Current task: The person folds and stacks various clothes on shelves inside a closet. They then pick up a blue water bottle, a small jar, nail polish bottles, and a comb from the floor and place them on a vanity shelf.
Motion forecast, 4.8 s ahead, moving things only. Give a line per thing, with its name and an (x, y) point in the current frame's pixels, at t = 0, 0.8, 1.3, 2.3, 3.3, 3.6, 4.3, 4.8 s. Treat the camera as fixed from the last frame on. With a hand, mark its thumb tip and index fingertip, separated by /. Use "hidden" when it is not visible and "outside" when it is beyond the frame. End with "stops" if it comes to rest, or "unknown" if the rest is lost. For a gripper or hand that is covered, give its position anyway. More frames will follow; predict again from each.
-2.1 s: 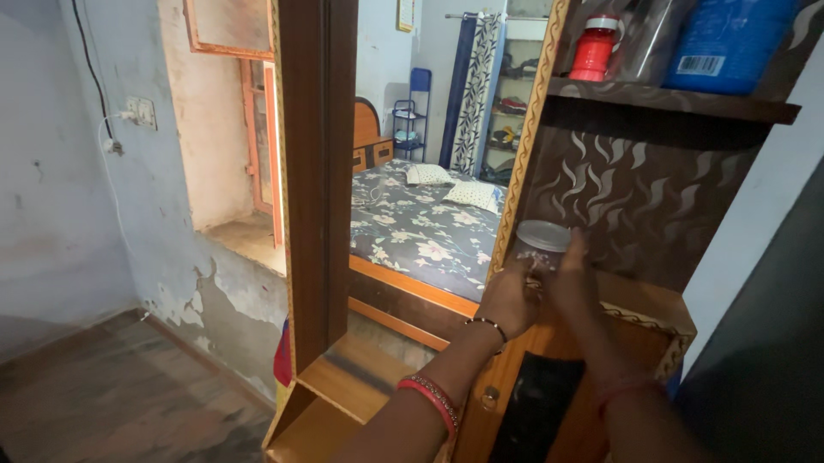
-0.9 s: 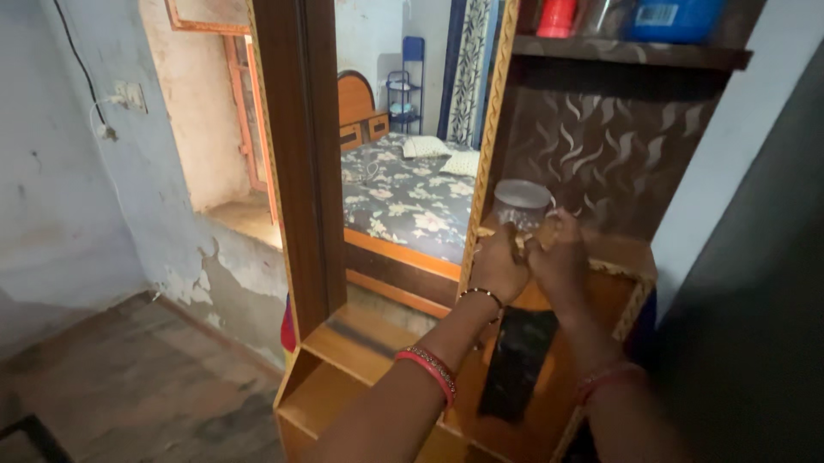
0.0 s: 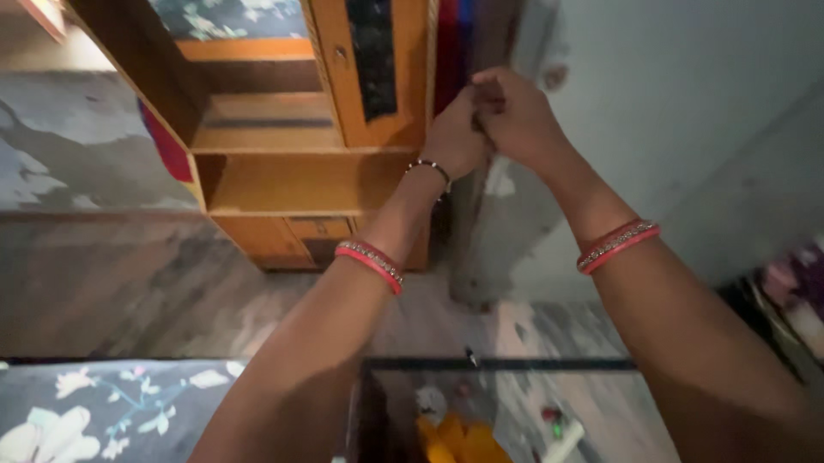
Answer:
maroon cosmetic pen with silver cap: hidden outside outside outside (506, 238) (425, 146) outside outside
left hand: (478, 127)/(489, 92) (630, 404)/(637, 383) (586, 435)/(585, 406) outside/(551, 453) (495, 250)/(502, 240) (435, 160)/(429, 150) outside outside
right hand: (485, 110)/(479, 80) (633, 398)/(636, 380) (586, 443)/(592, 429) outside (503, 256)/(494, 245) (433, 187)/(440, 161) outside outside

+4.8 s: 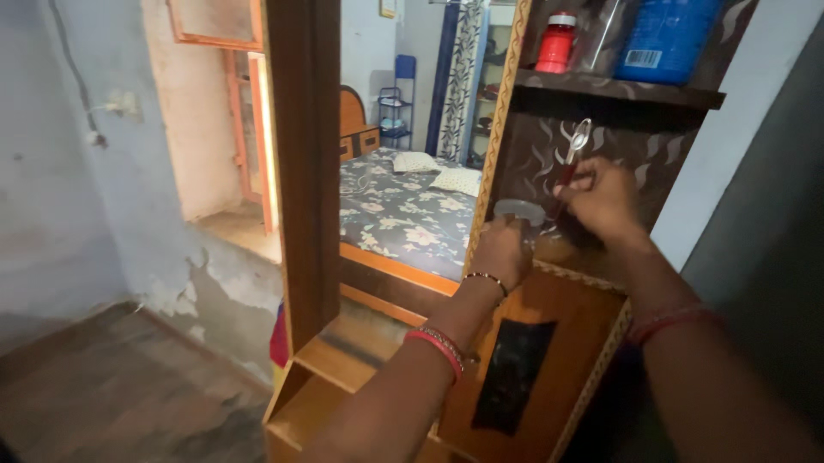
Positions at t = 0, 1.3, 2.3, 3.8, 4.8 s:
maroon cosmetic pen with silver cap: (570, 165) (512, 161) stops
left hand: (527, 244)/(526, 221) (511, 221)/(510, 204) (543, 288)/(546, 274) outside outside
right hand: (558, 191)/(572, 179) (506, 179)/(522, 179) (570, 237)/(580, 225) outside outside

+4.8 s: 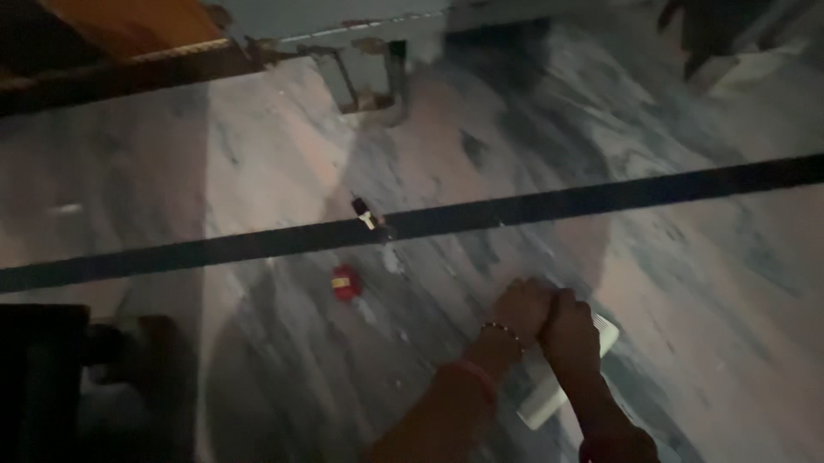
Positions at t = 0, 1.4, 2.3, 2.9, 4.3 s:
dark nail polish bottle with gold cap: (364, 213) (394, 263) hidden hidden hidden
left hand: (544, 300)/(544, 296) (351, 281)/(356, 275) unknown
right hand: (542, 315)/(546, 298) (396, 263)/(394, 255) unknown

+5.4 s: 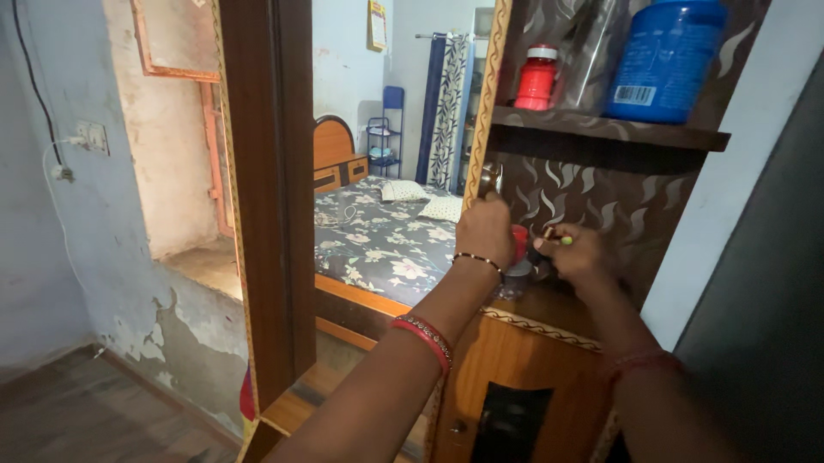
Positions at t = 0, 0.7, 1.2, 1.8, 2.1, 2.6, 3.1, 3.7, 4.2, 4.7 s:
green nail polish bottle: (565, 240) (554, 236) (553, 233) (553, 242) (547, 240) (554, 261) (561, 282) (564, 271) (541, 241) (500, 238)
red nail polish bottle with black cap: (519, 240) hidden hidden hidden hidden hidden hidden hidden (503, 250) (503, 250)
dark nail polish bottle with gold cap: (541, 247) (529, 233) (534, 230) (531, 233) (529, 234) (526, 237) (526, 240) (530, 242) hidden hidden
left hand: (505, 225)/(494, 209) (512, 232)/(500, 220) (517, 226)/(496, 211) (521, 243)/(498, 226) (507, 247)/(497, 238) (509, 240)/(506, 231) (517, 234)/(504, 228) (517, 232)/(508, 221) (509, 223)/(493, 200) (492, 233)/(482, 223)
right hand: (535, 242)/(541, 237) (523, 239)/(533, 237) (524, 234)/(539, 234) (522, 245)/(533, 235) (521, 251)/(531, 246) (532, 238)/(536, 245) (528, 257)/(535, 249) (549, 247)/(548, 246) (534, 234)/(542, 216) (493, 230)/(504, 213)

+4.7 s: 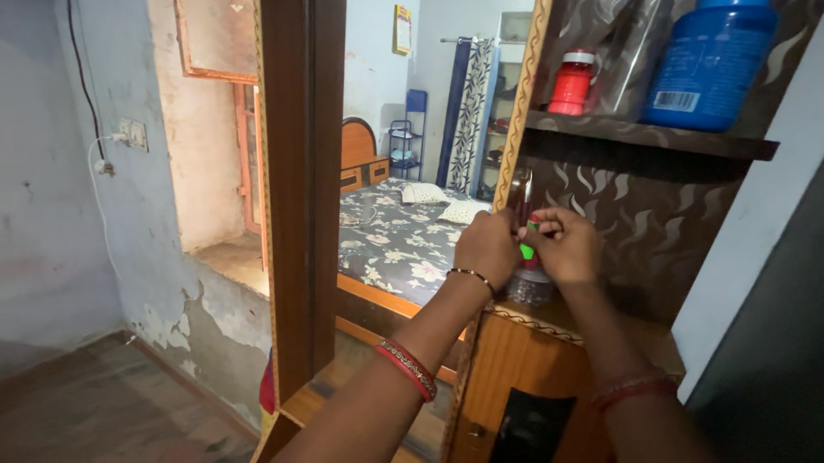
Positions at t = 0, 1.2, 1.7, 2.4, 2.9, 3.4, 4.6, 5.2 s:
red nail polish bottle with black cap: (530, 261) (530, 261) (530, 261) (540, 255) stops
left hand: (521, 238)/(511, 228) (503, 262)/(504, 256) (507, 268)/(509, 259) (556, 208)/(569, 187) (519, 234)/(524, 218) (518, 259)/(514, 235) (518, 260)/(520, 243) (562, 340)/(559, 333)
right hand: (521, 235)/(533, 218) (521, 235)/(521, 210) (523, 242)/(520, 218) (551, 258)/(551, 233) (544, 263)/(551, 248) (547, 264)/(550, 245) (551, 264)/(568, 248) (595, 344)/(594, 332)

